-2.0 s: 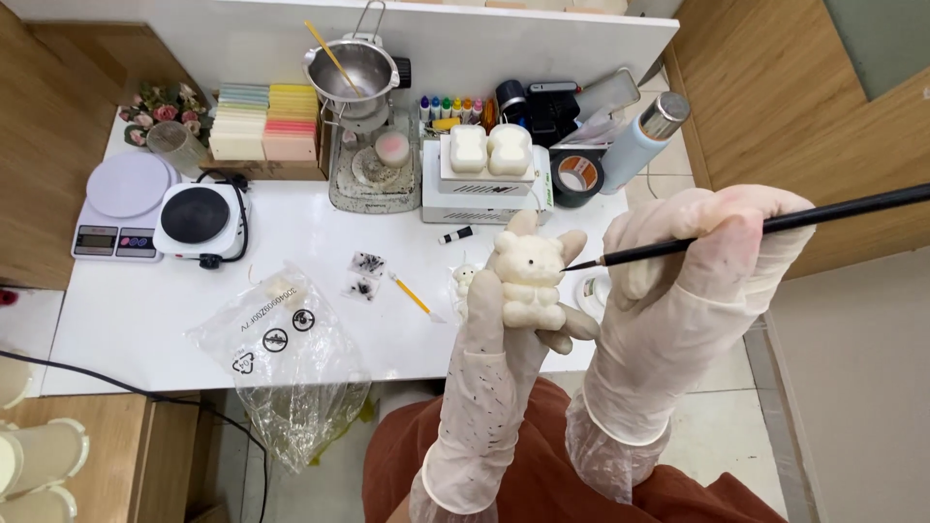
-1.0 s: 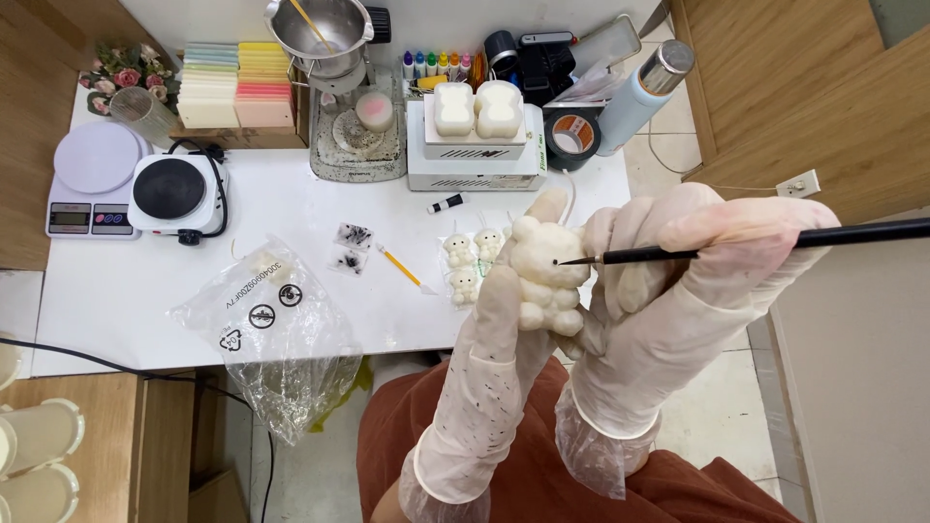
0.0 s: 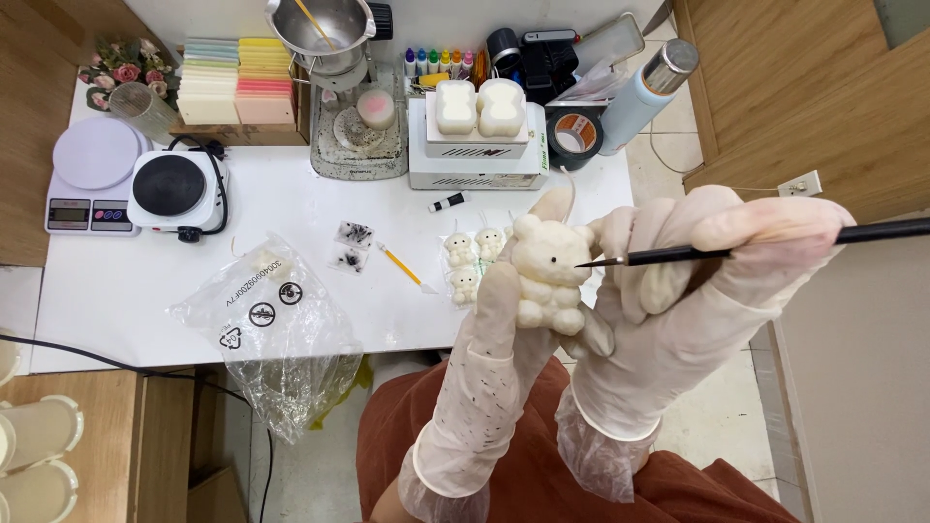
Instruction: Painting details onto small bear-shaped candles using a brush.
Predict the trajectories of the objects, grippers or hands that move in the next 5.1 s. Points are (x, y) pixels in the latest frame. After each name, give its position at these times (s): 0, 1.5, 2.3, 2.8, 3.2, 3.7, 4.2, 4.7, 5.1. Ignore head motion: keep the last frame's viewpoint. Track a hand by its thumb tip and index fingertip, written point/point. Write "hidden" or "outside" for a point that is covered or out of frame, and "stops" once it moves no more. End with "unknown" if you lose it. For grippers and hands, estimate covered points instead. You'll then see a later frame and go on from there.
white bear-shaped candle: (551, 273) (512, 266) (511, 267) (516, 267) (514, 267) (506, 265) (497, 265) stops
thin black paintbrush: (754, 245) (707, 278) (701, 277) (701, 278) (700, 276) (714, 266) (710, 252) (700, 266) (698, 269)
left hand: (487, 269)/(564, 230) (424, 260)/(525, 176) (424, 260)/(520, 167) (434, 258)/(523, 171) (426, 257)/(521, 168) (418, 251)/(514, 163) (405, 250)/(501, 166) (407, 252)/(505, 170) (401, 260)/(508, 169)
right hand: (802, 251)/(702, 257) (707, 247)/(649, 257) (706, 247)/(648, 258) (713, 250)/(651, 261) (711, 248)/(647, 260) (740, 248)/(658, 260) (732, 237)/(645, 247) (717, 253)/(633, 274) (726, 257)/(630, 283)

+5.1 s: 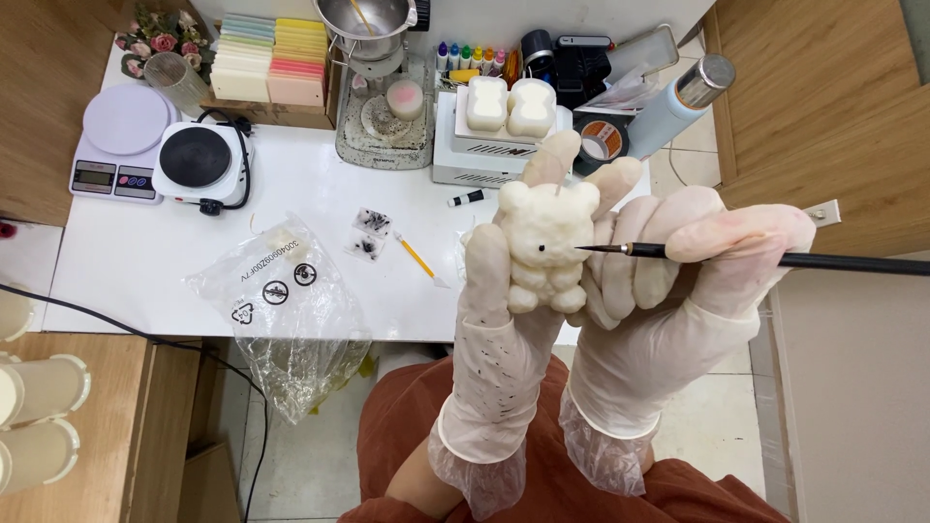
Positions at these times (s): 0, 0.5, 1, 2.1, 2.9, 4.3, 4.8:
white bear-shaped candle: (546, 247) (547, 248) (548, 249) (552, 249) (544, 238) (568, 250) (565, 251)
thin black paintbrush: (756, 257) (754, 257) (757, 259) (757, 259) (769, 294) (805, 323) (804, 330)
left hand: (462, 223)/(561, 148) (466, 229)/(558, 142) (470, 222)/(556, 155) (474, 227)/(557, 175) (466, 219)/(550, 140) (508, 213)/(573, 165) (527, 221)/(575, 156)
right hand: (786, 247)/(682, 268) (776, 245)/(684, 261) (775, 244)/(690, 255) (778, 245)/(688, 264) (828, 287)/(732, 282) (785, 296)/(704, 275) (768, 301)/(695, 279)

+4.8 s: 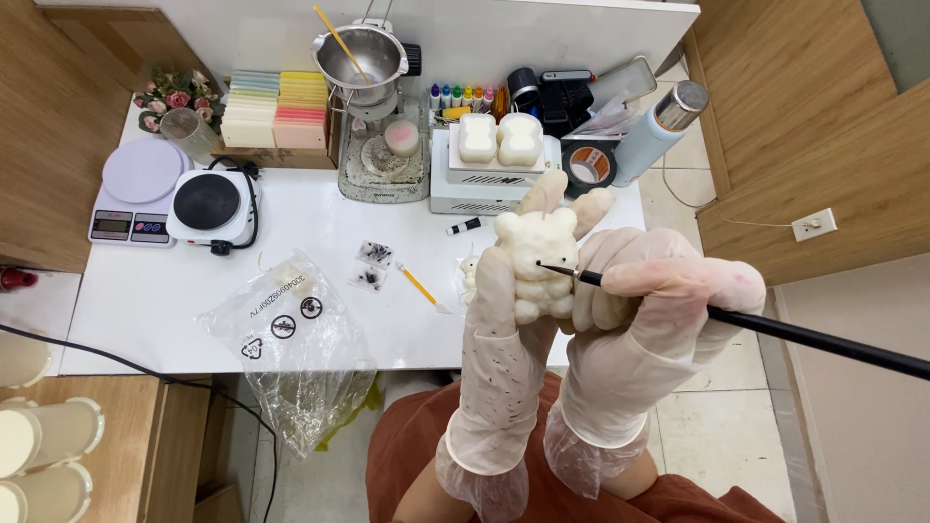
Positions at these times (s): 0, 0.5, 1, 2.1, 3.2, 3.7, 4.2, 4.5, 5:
thin black paintbrush: (735, 318) (732, 313) (732, 307) (725, 308) (732, 292) (720, 280) stops
left hand: (499, 239)/(545, 178) (492, 244)/(544, 184) (484, 244)/(546, 181) (479, 234)/(551, 192) (481, 250)/(558, 224) (480, 255)/(549, 279) (480, 254)/(556, 286) stops
right hand: (697, 294)/(646, 281) (702, 283)/(648, 277) (726, 276)/(655, 278) (722, 295)/(663, 272) (748, 263)/(673, 282) (726, 248)/(678, 258) (722, 256)/(663, 269) (710, 247)/(662, 265) (716, 244)/(662, 268)

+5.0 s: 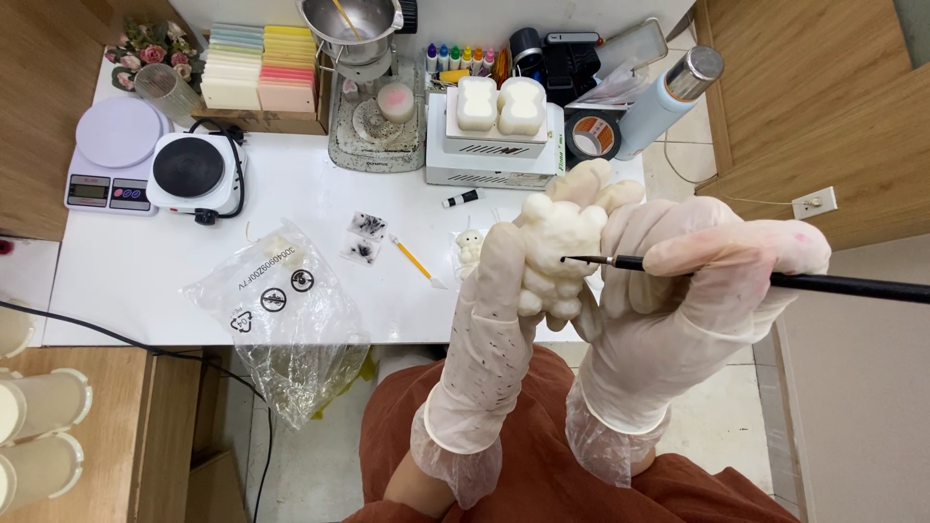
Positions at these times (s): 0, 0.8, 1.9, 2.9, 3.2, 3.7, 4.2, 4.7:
white bear-shaped candle: (558, 256) (557, 257) (560, 257) (561, 259) (561, 259) (559, 258) (492, 227) (501, 246)
left hand: (486, 235)/(566, 269) (485, 234)/(567, 263) (487, 238)/(566, 263) (490, 239)/(568, 267) (485, 237)/(571, 252) (490, 242)/(561, 272) (413, 206)/(495, 136) (425, 220)/(512, 155)
right hand: (753, 234)/(689, 258) (764, 245)/(687, 258) (774, 256)/(685, 260) (772, 242)/(695, 259) (770, 243)/(698, 253) (767, 236)/(702, 251) (795, 250)/(693, 261) (717, 254)/(647, 251)

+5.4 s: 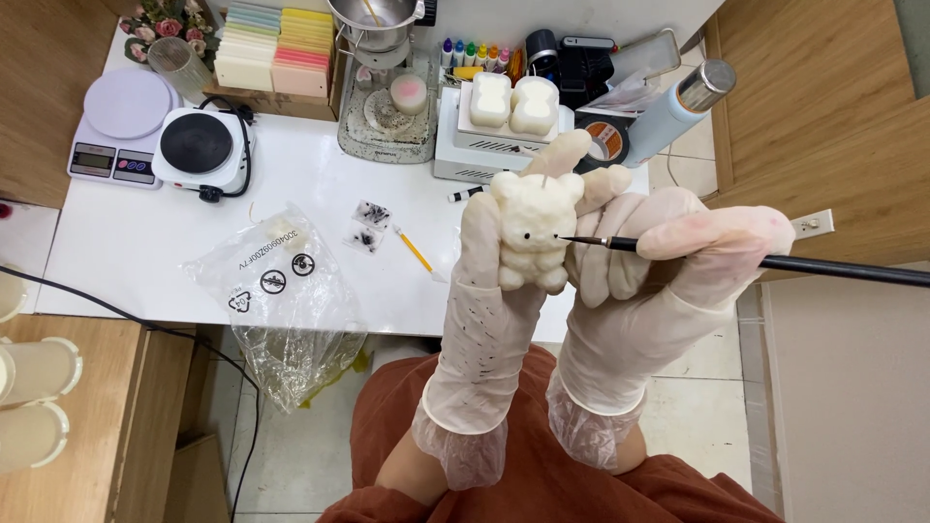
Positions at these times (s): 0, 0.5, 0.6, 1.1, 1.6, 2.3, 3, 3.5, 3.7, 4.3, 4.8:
left hand: (465, 187)/(560, 153) (472, 196)/(565, 159) (467, 195)/(568, 157) (460, 194)/(564, 155) (472, 198)/(567, 163) (473, 202)/(570, 162) (474, 201)/(571, 170) (474, 192)/(571, 150) (468, 198)/(577, 162) (472, 192)/(585, 157) (483, 200)/(576, 157)
right hand: (777, 240)/(659, 260) (758, 245)/(653, 261) (759, 241)/(650, 265) (761, 242)/(652, 262) (754, 246)/(663, 256) (761, 244)/(658, 260) (769, 244)/(654, 276) (762, 244)/(663, 267) (761, 245)/(659, 265) (763, 240)/(672, 258) (772, 245)/(668, 262)

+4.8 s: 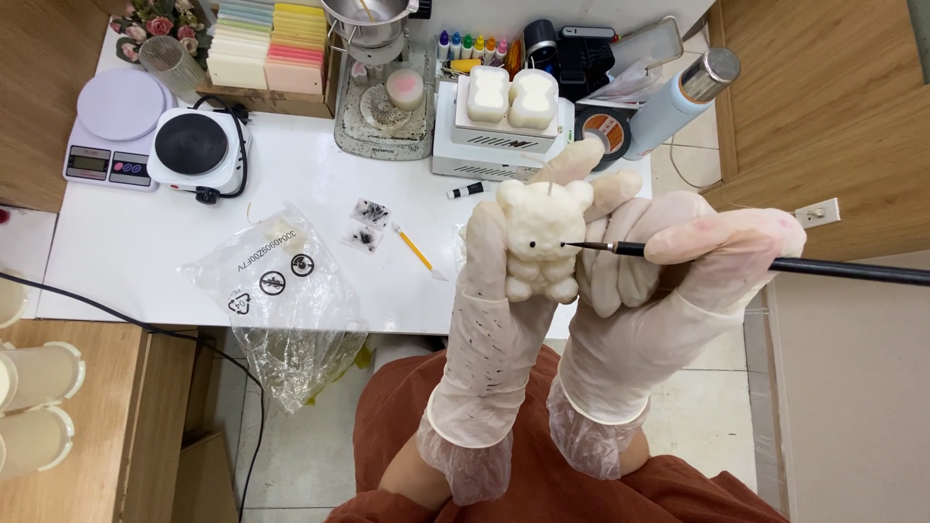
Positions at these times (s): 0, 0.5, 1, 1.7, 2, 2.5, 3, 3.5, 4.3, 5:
white bear-shaped candle: (543, 241) (544, 242) (522, 231) (514, 231) (517, 231) (524, 233) stops
thin black paintbrush: (750, 261) (749, 260) (760, 204) (715, 225) (712, 219) (717, 224) stops
left hand: (475, 205)/(573, 156) (474, 206)/(575, 170) (444, 194)/(551, 150) (453, 194)/(525, 148) (460, 203)/(531, 171) (486, 227)/(536, 189) (514, 255)/(525, 209) (484, 222)/(531, 201) (467, 235)/(529, 254) (466, 230)/(534, 237)
right hand: (778, 248)/(669, 266) (764, 246)/(668, 266) (789, 193)/(700, 223) (705, 213)/(656, 205) (708, 220)/(654, 206) (703, 221)/(665, 211) (698, 206)/(666, 203) (717, 213)/(663, 211) stops

